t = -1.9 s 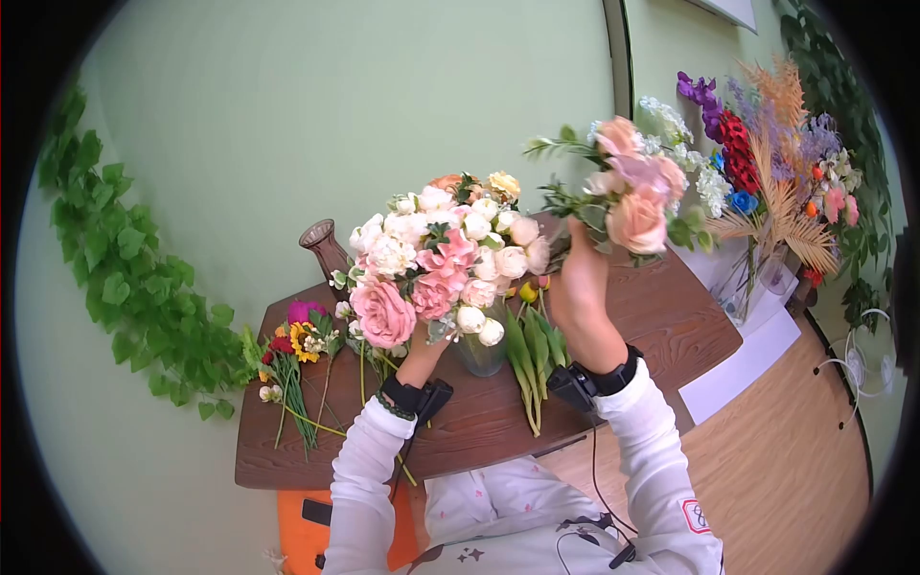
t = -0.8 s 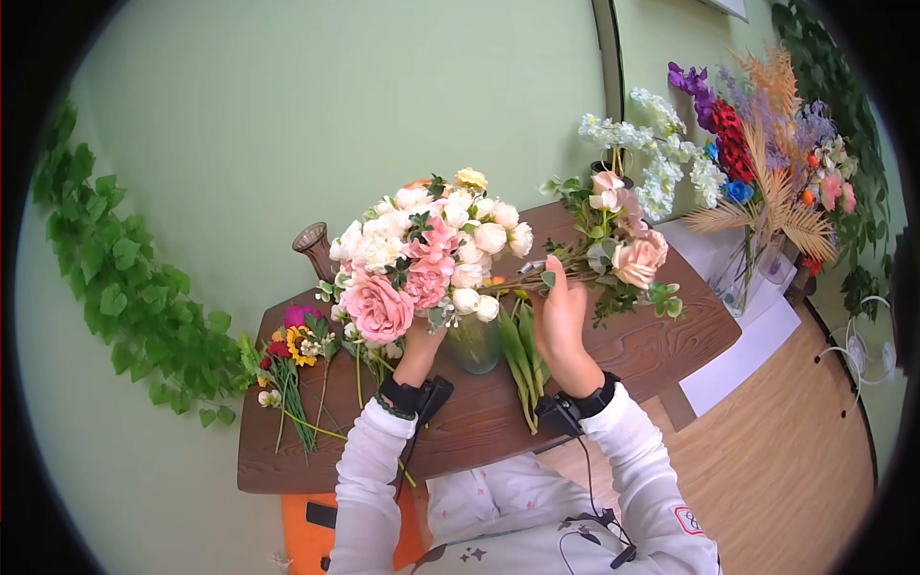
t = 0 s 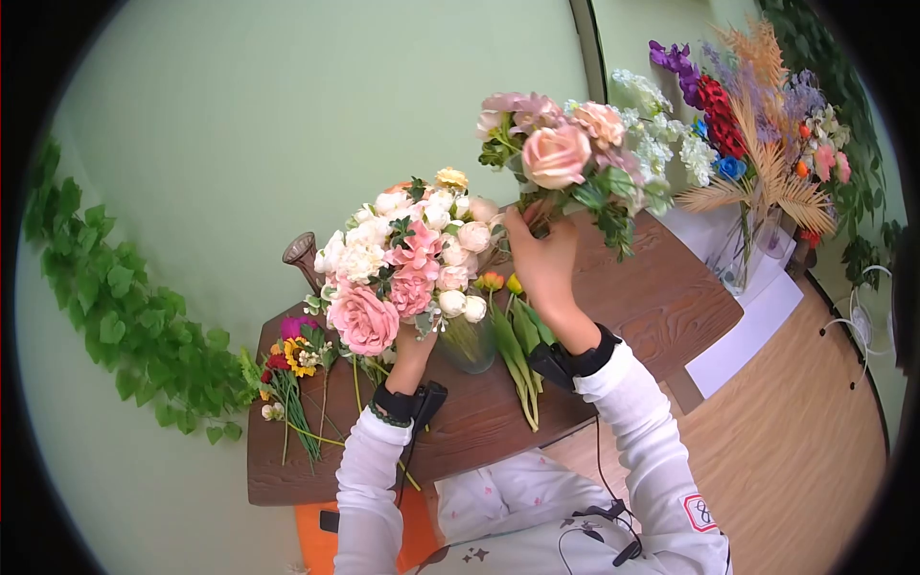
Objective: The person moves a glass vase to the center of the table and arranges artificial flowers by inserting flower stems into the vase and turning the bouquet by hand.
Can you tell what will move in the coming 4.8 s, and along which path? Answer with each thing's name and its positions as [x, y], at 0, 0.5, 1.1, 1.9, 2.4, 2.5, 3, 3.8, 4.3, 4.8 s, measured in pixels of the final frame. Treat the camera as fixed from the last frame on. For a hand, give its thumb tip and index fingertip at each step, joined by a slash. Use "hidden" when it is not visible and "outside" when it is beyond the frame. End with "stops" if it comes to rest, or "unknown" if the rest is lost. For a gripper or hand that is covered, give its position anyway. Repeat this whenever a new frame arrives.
peach and lilac rose bouquet: [563, 158] [602, 196] [601, 218] [569, 174] [558, 239] [557, 241] [551, 253] [528, 265] stops
white and pink flower bouquet: [407, 264] [409, 260] [405, 250] [387, 244] [391, 244] [389, 244] [394, 248] [399, 271] [381, 288] [381, 288]
left hand: [437, 313]/[424, 301] [435, 318]/[426, 307] [415, 318]/[408, 299] [418, 286]/[406, 269] [416, 280]/[402, 266] [414, 280]/[401, 266] [418, 288]/[406, 273] [422, 329]/[424, 315] [349, 338]/[331, 307] [386, 285]/[371, 210]
right hand: [508, 210]/[520, 229] [519, 220]/[518, 221] [517, 223]/[499, 235] [485, 207]/[491, 214] [476, 253]/[471, 241] [472, 253]/[469, 230] [466, 259]/[473, 248] [514, 350]/[509, 332] [581, 258]/[595, 209] [516, 273]/[535, 189]

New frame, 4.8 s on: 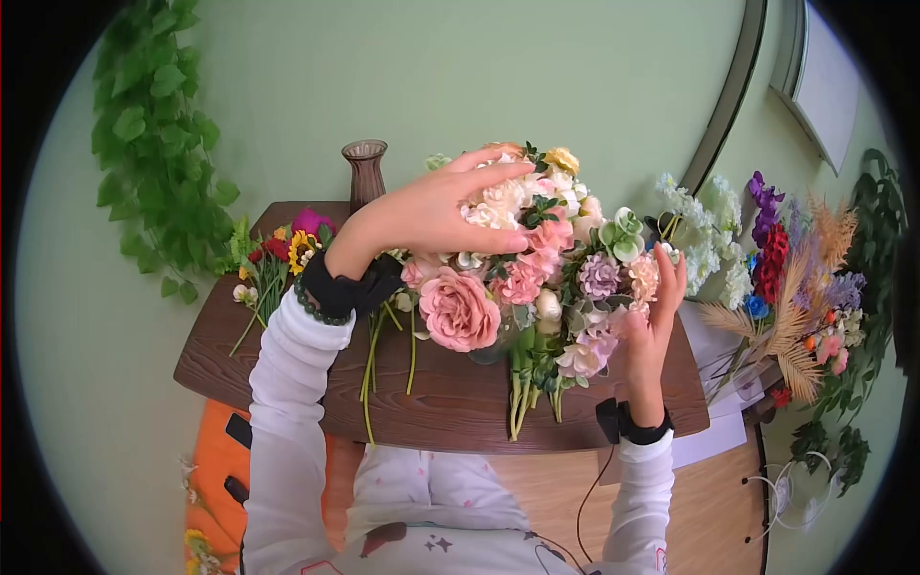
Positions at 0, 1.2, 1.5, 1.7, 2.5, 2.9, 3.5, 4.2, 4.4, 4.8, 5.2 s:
peach and lilac rose bouquet: [607, 292] [607, 292] [607, 292] [604, 290] [594, 292] [601, 292] [600, 296] [523, 320] [503, 313] [486, 307] [485, 312]
white and pink flower bouquet: [496, 256] [496, 256] [487, 242] [488, 243] [480, 235] [488, 240] [488, 238] [477, 224] [481, 221] stops
left hand: [506, 246]/[525, 170] [371, 226]/[373, 207] [447, 322]/[449, 298] [455, 306]/[465, 302] [457, 305]/[465, 299] [460, 307]/[466, 298] [464, 299]/[469, 289] [444, 326]/[449, 315] [423, 339]/[429, 327] [417, 314]/[423, 302] [421, 314]/[426, 301]
right hand: [627, 306]/[666, 249] [692, 288]/[679, 259] [620, 303]/[610, 293] [608, 313]/[599, 302] [582, 303]/[577, 291] [567, 299]/[564, 287] [555, 283]/[555, 270] [499, 317]/[503, 303] [513, 345]/[516, 326] [516, 342]/[518, 325] [524, 342]/[534, 314]

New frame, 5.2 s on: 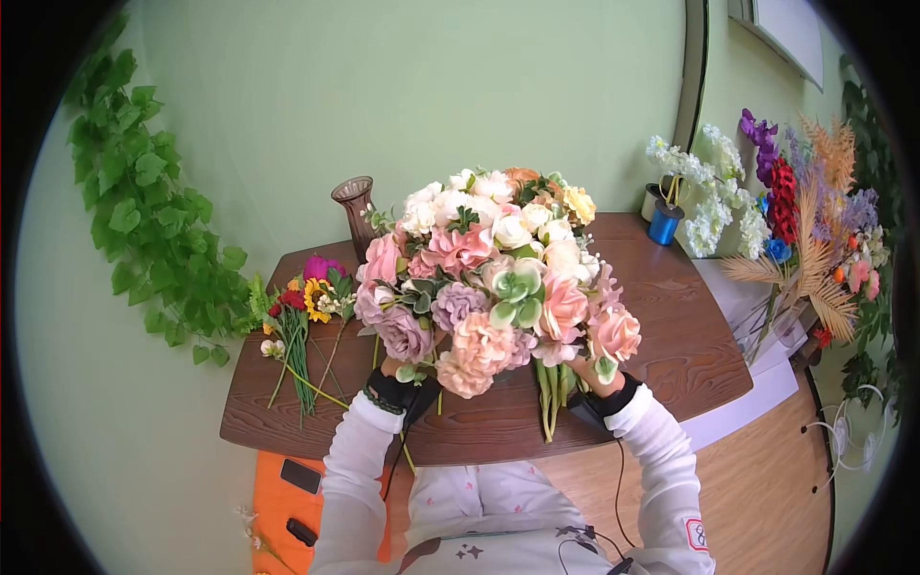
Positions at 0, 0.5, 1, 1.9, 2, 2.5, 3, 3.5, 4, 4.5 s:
peach and lilac rose bouquet: [496, 322] [490, 325] [490, 322] [486, 321] [486, 323] [479, 326] [480, 325] [485, 323] [483, 327] [477, 328]
left hand: [439, 334]/[443, 321] [447, 341]/[450, 326] [439, 338]/[441, 322] [441, 355]/[444, 335] [443, 355]/[446, 334] [445, 360]/[448, 338] [450, 358]/[453, 335] [465, 366]/[467, 341] [470, 366]/[473, 340] [469, 362]/[473, 334]
right hand: [539, 344]/[545, 313] [536, 348]/[542, 324] [528, 327]/[525, 314] [534, 314]/[533, 298] [536, 312]/[534, 296] [537, 326]/[538, 308] [593, 328]/[584, 326] [614, 271]/[620, 246] [605, 292]/[606, 269] [615, 299]/[630, 256]

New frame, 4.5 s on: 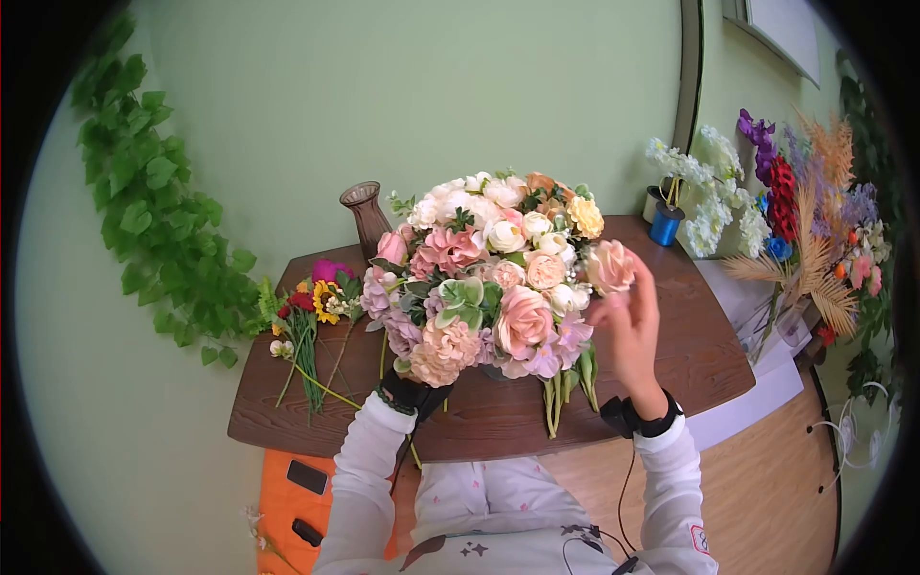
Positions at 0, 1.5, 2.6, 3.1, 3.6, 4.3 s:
peach and lilac rose bouquet: [480, 323] [499, 341] [490, 342] [512, 335] stops
white and pink flower bouquet: [479, 233] [478, 246] [470, 251] stops
long green stem with white buds: hidden hidden hidden [399, 329] [343, 200] [632, 300]
left hand: [474, 360]/[478, 333] [485, 359]/[485, 328] [456, 378]/[461, 343] [396, 328]/[383, 321] [349, 281]/[351, 275] [480, 348]/[481, 301]
right hand: [612, 293]/[625, 251] [507, 353]/[500, 327] [493, 382]/[479, 346] [546, 378]/[536, 352] [573, 362]/[569, 321] [740, 272]/[682, 272]

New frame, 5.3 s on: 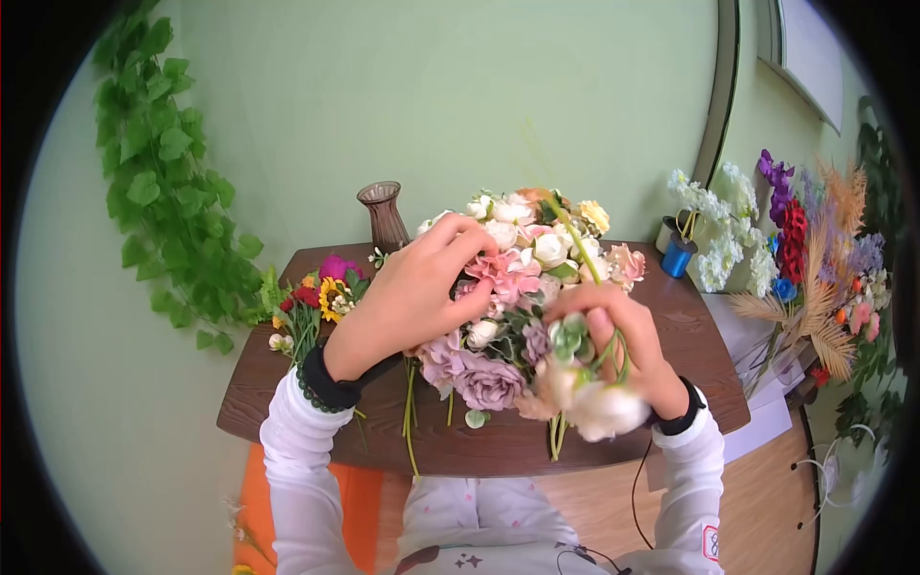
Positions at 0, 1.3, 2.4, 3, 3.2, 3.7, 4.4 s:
peach and lilac rose bouquet: [525, 359] [518, 366] [505, 374] [506, 377] [506, 378] [562, 368] [562, 368]
long green stem with white buds: [592, 276] [539, 271] [524, 275] [528, 270] [531, 270] [599, 234] [722, 247]
left hand: [482, 285]/[489, 254] [489, 276]/[492, 250] [492, 281]/[521, 243] [499, 327]/[515, 260] [502, 335]/[517, 258] [495, 328]/[498, 235] [503, 395]/[535, 316]
right hand: [592, 312]/[571, 308] [557, 324]/[535, 309] [546, 330]/[526, 304] [544, 319]/[525, 301] [544, 318]/[526, 302] [584, 285]/[570, 268] [708, 222]/[680, 217]

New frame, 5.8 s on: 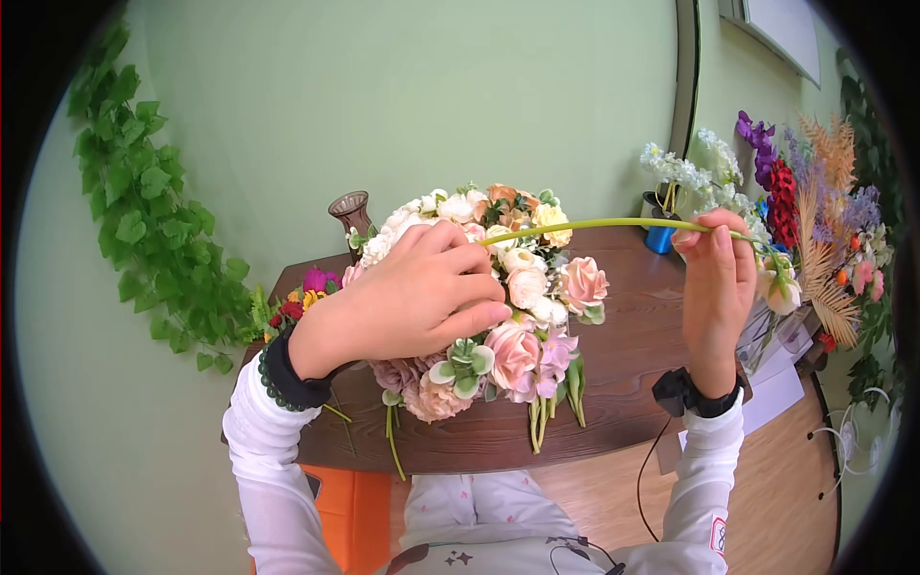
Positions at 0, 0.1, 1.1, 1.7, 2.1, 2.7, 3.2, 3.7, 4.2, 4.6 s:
peach and lilac rose bouquet: [489, 362] [489, 362] [479, 381] [458, 364] [458, 364] [458, 364] [458, 364] [458, 364] [462, 363] [453, 360]
long green stem with white buds: [640, 221] [640, 224] [545, 303] [566, 293] [559, 261] [552, 260] [549, 263] [539, 265] [525, 275] [552, 260]
left hand: [481, 316]/[487, 300] [483, 328]/[484, 308] [475, 338]/[491, 319] [463, 308]/[474, 287] [461, 307]/[472, 272] [465, 282]/[471, 271] [470, 287]/[475, 272] [473, 281]/[467, 279] [484, 291]/[480, 280] [476, 290]/[474, 280]
right hand: [723, 231]/[699, 220] [723, 230]/[698, 222] [537, 359]/[538, 343] [549, 347]/[547, 330] [530, 316]/[530, 298] [530, 309]/[534, 297] [531, 305]/[535, 296] [529, 305]/[530, 298] [529, 312]/[532, 312] [526, 305]/[533, 293]

